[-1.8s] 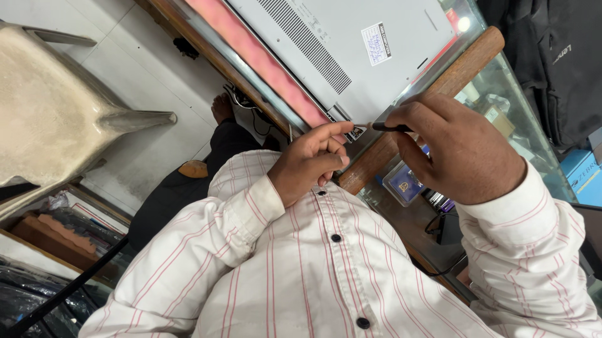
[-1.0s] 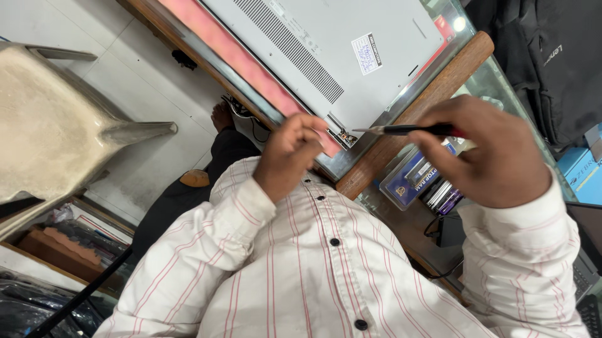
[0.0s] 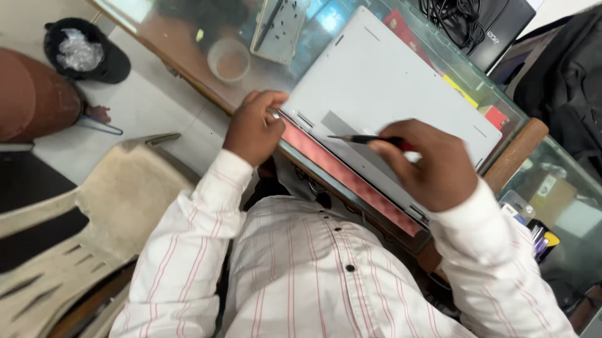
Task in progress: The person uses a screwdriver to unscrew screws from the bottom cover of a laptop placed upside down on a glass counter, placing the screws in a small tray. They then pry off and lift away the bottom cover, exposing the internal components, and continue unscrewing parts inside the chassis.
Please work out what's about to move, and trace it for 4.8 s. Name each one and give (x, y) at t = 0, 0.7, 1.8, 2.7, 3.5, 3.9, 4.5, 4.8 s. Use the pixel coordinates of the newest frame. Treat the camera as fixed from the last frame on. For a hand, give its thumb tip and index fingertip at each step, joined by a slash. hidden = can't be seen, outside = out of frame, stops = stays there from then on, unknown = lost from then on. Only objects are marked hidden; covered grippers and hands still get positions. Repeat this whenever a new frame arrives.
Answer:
black and red screwdriver: (369, 140) (282, 84) (272, 82) (262, 77) (258, 71) (265, 81) (475, 165) (430, 206)
left hand: (280, 119)/(284, 95) (254, 98)/(267, 88) (253, 97)/(262, 87) (252, 97)/(260, 86) (247, 98)/(260, 84) (247, 99)/(263, 80) (267, 83)/(282, 53) (340, 90)/(354, 47)
right hand: (374, 148)/(381, 135) (282, 97)/(294, 92) (272, 102)/(280, 86) (266, 106)/(268, 89) (267, 100)/(260, 77) (261, 104)/(276, 86) (477, 177)/(484, 179) (424, 220)/(431, 222)

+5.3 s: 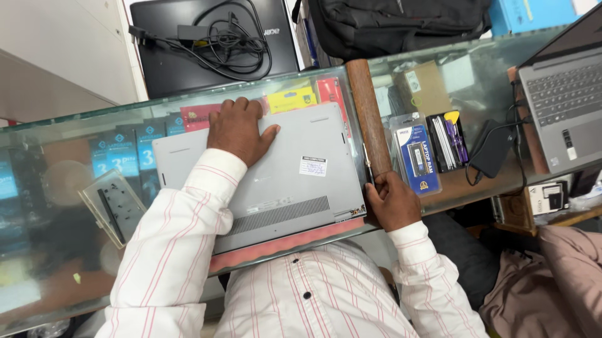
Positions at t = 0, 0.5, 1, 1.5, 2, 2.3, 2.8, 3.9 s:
black and red screwdriver: (371, 175) (376, 163) (370, 163) (371, 155) (367, 120) (358, 95) (340, 85) (331, 84)
left hand: (274, 131)/(257, 116) (282, 121)/(266, 115) (298, 126)/(281, 114) (314, 127)/(285, 122) (312, 126)/(288, 123) (311, 125)/(287, 121) (300, 118)/(270, 125) (216, 115)/(202, 131)
right hand: (368, 188)/(380, 184) (369, 180)/(381, 176) (362, 180)/(375, 176) (363, 169)/(365, 169) (356, 142)/(360, 143) (346, 125)/(351, 120) (336, 122)/(341, 116) (336, 117)/(342, 112)

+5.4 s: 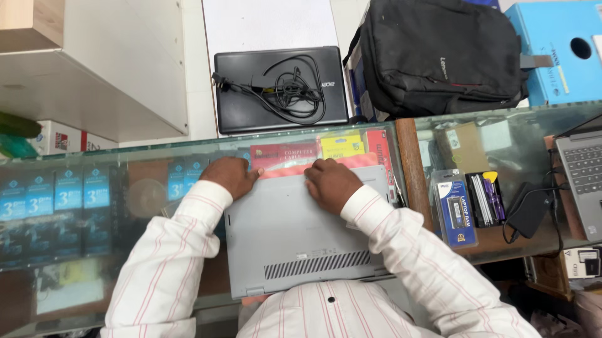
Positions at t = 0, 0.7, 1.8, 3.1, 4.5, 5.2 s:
left hand: (260, 170)/(243, 175) (256, 174)/(238, 176) (256, 172)/(240, 179) (265, 177)/(252, 173) (285, 180)/(272, 176) (279, 183)/(270, 179)
right hand: (311, 183)/(309, 174) (334, 166)/(342, 165) (360, 157)/(363, 161) (382, 187)/(392, 205) (386, 195)/(387, 198) (378, 194)/(393, 177)

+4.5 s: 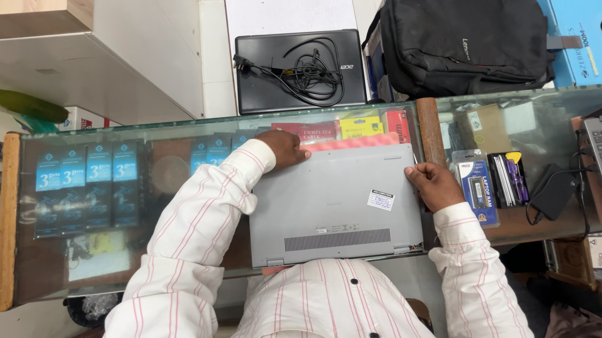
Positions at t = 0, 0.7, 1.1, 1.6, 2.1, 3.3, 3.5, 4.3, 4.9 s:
left hand: (308, 153)/(293, 152) (301, 157)/(292, 154) (304, 154)/(294, 150) (306, 156)/(293, 154) (303, 154)/(291, 150) (258, 181)/(252, 171) (263, 194)/(252, 173) (265, 213)/(248, 179) (265, 215)/(251, 188)
right hand: (407, 171)/(408, 176) (400, 169)/(415, 153) (398, 138)/(410, 161) (401, 146)/(405, 161) (394, 145)/(409, 143) (415, 162)/(415, 164) (416, 181)/(419, 186) (415, 191)/(421, 185) (416, 192)/(422, 183)

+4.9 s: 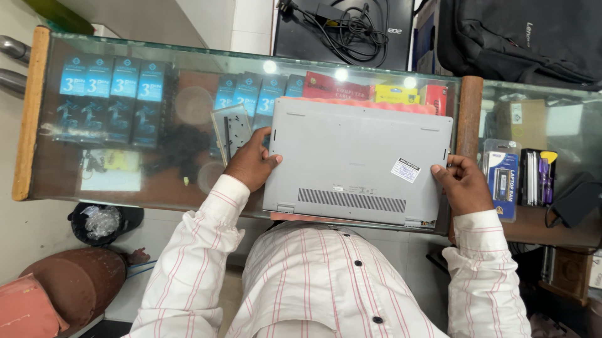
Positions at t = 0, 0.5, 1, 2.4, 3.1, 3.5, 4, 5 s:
black and red screwdriver: (454, 162) (454, 162) (454, 162) (358, 188) (264, 208) (251, 210) hidden hidden
silver laptop with stickered bottom cover: (357, 161) (352, 164) (361, 163) (353, 147) stops
left hand: (280, 160)/(270, 131) (274, 164)/(266, 156) (279, 175)/(270, 168) (279, 182)/(277, 164) (277, 184)/(275, 161) stops
right hand: (434, 168)/(441, 162) (435, 180)/(438, 165) (450, 175)/(469, 169) (375, 196)/(381, 192) (287, 213)/(293, 208) (280, 219)/(272, 208) (279, 216)/(266, 202) (277, 215)/(268, 204)

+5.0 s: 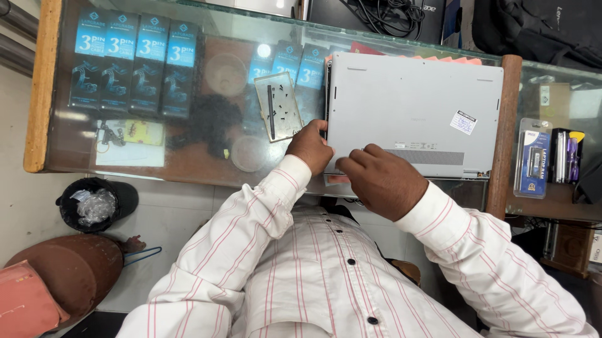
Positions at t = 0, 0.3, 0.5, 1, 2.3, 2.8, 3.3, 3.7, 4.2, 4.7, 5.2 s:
silver laptop with stickered bottom cover: (414, 118) (416, 118) (421, 116) (413, 119) (418, 119) (418, 119) (419, 119) (418, 118) (418, 120) (427, 115) (432, 115)
left hand: (332, 152)/(327, 129) (334, 149)/(328, 145) (334, 148)/(324, 148) (333, 146)/(321, 139) (334, 147)/(331, 142) (337, 146)/(332, 141) (339, 147)/(331, 148) (338, 157)/(323, 147) (339, 156)/(325, 151) (343, 156)/(330, 157) (345, 156)/(333, 157)
right hand: (354, 180)/(345, 169) (347, 174)/(353, 168) (348, 174)/(352, 165) (353, 178)/(352, 167) (359, 177)/(356, 167) (358, 177)/(362, 165) (356, 172)/(365, 162) (358, 175)/(381, 180) (358, 181)/(375, 173) (358, 177)/(382, 181) (366, 183)/(370, 174)

